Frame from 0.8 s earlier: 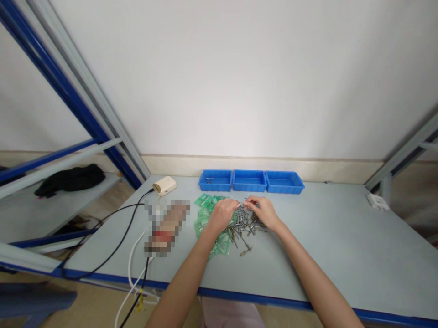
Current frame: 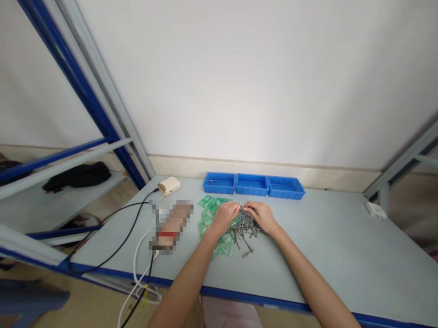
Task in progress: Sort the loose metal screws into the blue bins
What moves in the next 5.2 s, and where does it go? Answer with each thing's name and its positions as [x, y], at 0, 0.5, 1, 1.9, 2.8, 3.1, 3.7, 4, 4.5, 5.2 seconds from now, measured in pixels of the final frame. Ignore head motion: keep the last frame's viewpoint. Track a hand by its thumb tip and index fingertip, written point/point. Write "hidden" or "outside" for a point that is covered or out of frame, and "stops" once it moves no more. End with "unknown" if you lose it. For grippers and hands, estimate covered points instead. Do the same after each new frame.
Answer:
metal screw: [242, 208] [228, 173] hidden hidden hidden hidden hidden hidden hidden hidden
metal screw: hidden hidden hidden [241, 204] [244, 204] [243, 205] [242, 206] [241, 205] [228, 180] hidden
left hand: [239, 205]/[237, 214] [222, 194]/[226, 203] [226, 198]/[228, 205] [237, 205]/[236, 207] [240, 207]/[241, 206] [239, 207]/[239, 208] [239, 206]/[239, 209] [238, 206]/[240, 208] [226, 195]/[227, 207] [232, 201]/[232, 203]
right hand: [244, 208]/[242, 211] [228, 173]/[230, 180] [253, 204]/[254, 204] [244, 204]/[243, 207] [247, 201]/[246, 212] [245, 203]/[245, 209] [245, 205]/[243, 206] [243, 206]/[242, 208] [230, 176]/[228, 187] [240, 204]/[239, 204]

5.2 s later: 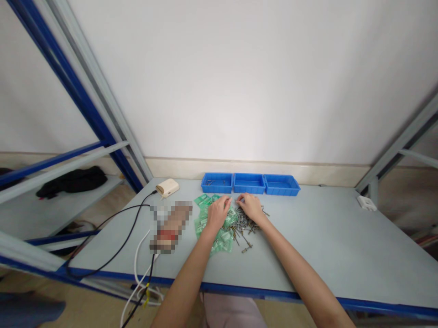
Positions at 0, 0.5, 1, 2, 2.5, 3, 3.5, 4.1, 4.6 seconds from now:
metal screw: [237, 202] [241, 204] [241, 205] [241, 205] [239, 206] [217, 171] hidden hidden hidden
metal screw: hidden hidden hidden hidden hidden hidden [260, 205] [243, 207] [244, 206]
left hand: [230, 200]/[230, 202] [238, 206]/[239, 206] [238, 205]/[237, 207] [238, 205]/[237, 208] [236, 204]/[235, 210] [219, 193]/[222, 205] [226, 197]/[225, 208] [239, 207]/[239, 208] [240, 207]/[239, 208]
right hand: [238, 202]/[237, 203] [242, 204]/[242, 202] [244, 204]/[243, 206] [243, 204]/[242, 210] [242, 205]/[240, 210] [219, 171]/[218, 180] [260, 205]/[261, 204] [245, 205]/[244, 208] [246, 204]/[245, 207]

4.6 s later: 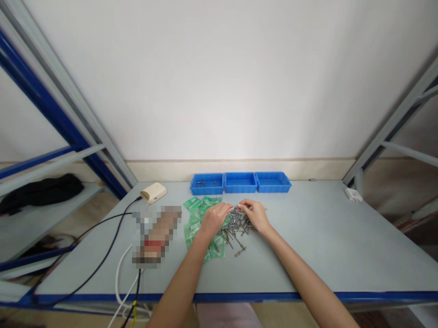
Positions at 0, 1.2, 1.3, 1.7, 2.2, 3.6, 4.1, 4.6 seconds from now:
metal screw: [235, 207] [216, 169] hidden hidden hidden hidden hidden hidden
metal screw: hidden hidden hidden [261, 208] [234, 203] [231, 206] stops
left hand: [231, 209]/[231, 209] [221, 204]/[220, 212] [221, 204]/[219, 213] [225, 205]/[222, 214] [231, 209]/[232, 203] [229, 207]/[230, 208] [228, 208]/[228, 211] [228, 209]/[228, 214]
right hand: [238, 205]/[237, 208] [218, 167]/[215, 172] [224, 168]/[222, 169] [266, 210]/[265, 209] [236, 204]/[236, 205] [234, 205]/[233, 206] [235, 207]/[238, 217] [235, 209]/[236, 210]

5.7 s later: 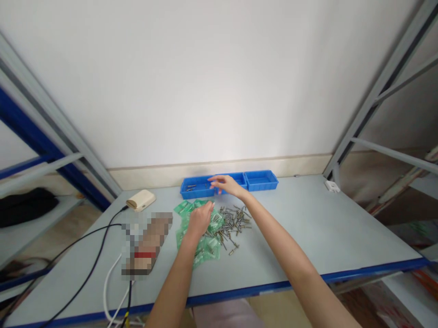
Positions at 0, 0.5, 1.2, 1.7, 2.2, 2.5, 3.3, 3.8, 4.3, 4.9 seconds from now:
metal screw: hidden [250, 209] [227, 208] [227, 208] [226, 208] [225, 210] [212, 190] hidden hidden hidden
metal screw: hidden hidden hidden hidden hidden hidden hidden [254, 217] [253, 214] [224, 208]
left hand: [211, 206]/[211, 212] [218, 208]/[216, 213] [221, 210]/[221, 212] [222, 210]/[222, 213] [223, 211]/[222, 213] [222, 210]/[221, 213] [214, 204]/[213, 214] [215, 206]/[213, 216] [216, 207]/[215, 214] [222, 211]/[223, 211]
right hand: [214, 185]/[213, 183] [253, 208]/[252, 210] [230, 206]/[228, 209] [229, 207]/[227, 210] [228, 206]/[229, 211] [227, 208]/[227, 210] [212, 187]/[213, 198] [229, 191]/[230, 192] [255, 213]/[254, 213] [227, 209]/[224, 208]

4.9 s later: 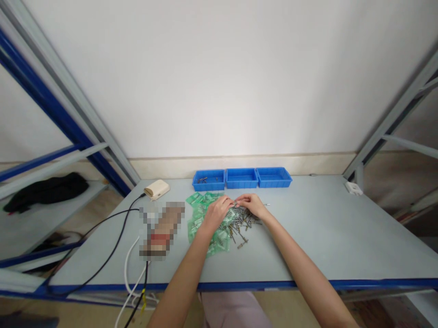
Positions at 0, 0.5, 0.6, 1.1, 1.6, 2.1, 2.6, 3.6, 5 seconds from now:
metal screw: [235, 202] [235, 201] [235, 201] [236, 202] [234, 202] [229, 200] [209, 169] hidden hidden
metal screw: [268, 204] [268, 204] [268, 204] [268, 204] [268, 204] [268, 204] [268, 204] [257, 200] [234, 202]
left hand: [232, 204]/[233, 205] [232, 203]/[232, 203] [232, 203]/[231, 205] [232, 202]/[233, 204] [232, 202]/[231, 203] [225, 198]/[225, 206] [214, 194]/[214, 202] [226, 199]/[225, 201] [231, 203]/[230, 204]
right hand: [237, 203]/[234, 202] [237, 201]/[236, 204] [237, 201]/[235, 204] [237, 201]/[236, 209] [236, 201]/[235, 205] [231, 198]/[231, 204] [210, 172]/[212, 166] [260, 200]/[258, 201] [237, 200]/[236, 202]

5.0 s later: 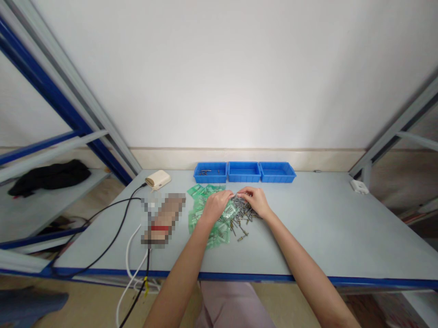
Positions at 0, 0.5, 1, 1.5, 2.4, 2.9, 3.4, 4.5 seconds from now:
left hand: [232, 195]/[231, 197] [233, 197]/[231, 196] [232, 196]/[231, 198] [232, 195]/[229, 199] [219, 188]/[219, 196] [222, 190]/[221, 199] [224, 191]/[222, 200] [231, 195]/[229, 197]
right hand: [238, 193]/[237, 196] [238, 194]/[237, 196] [237, 195]/[236, 195] [237, 195]/[237, 197] [228, 179]/[225, 179] [237, 199]/[236, 199] [239, 196]/[239, 194] [235, 194]/[234, 193]

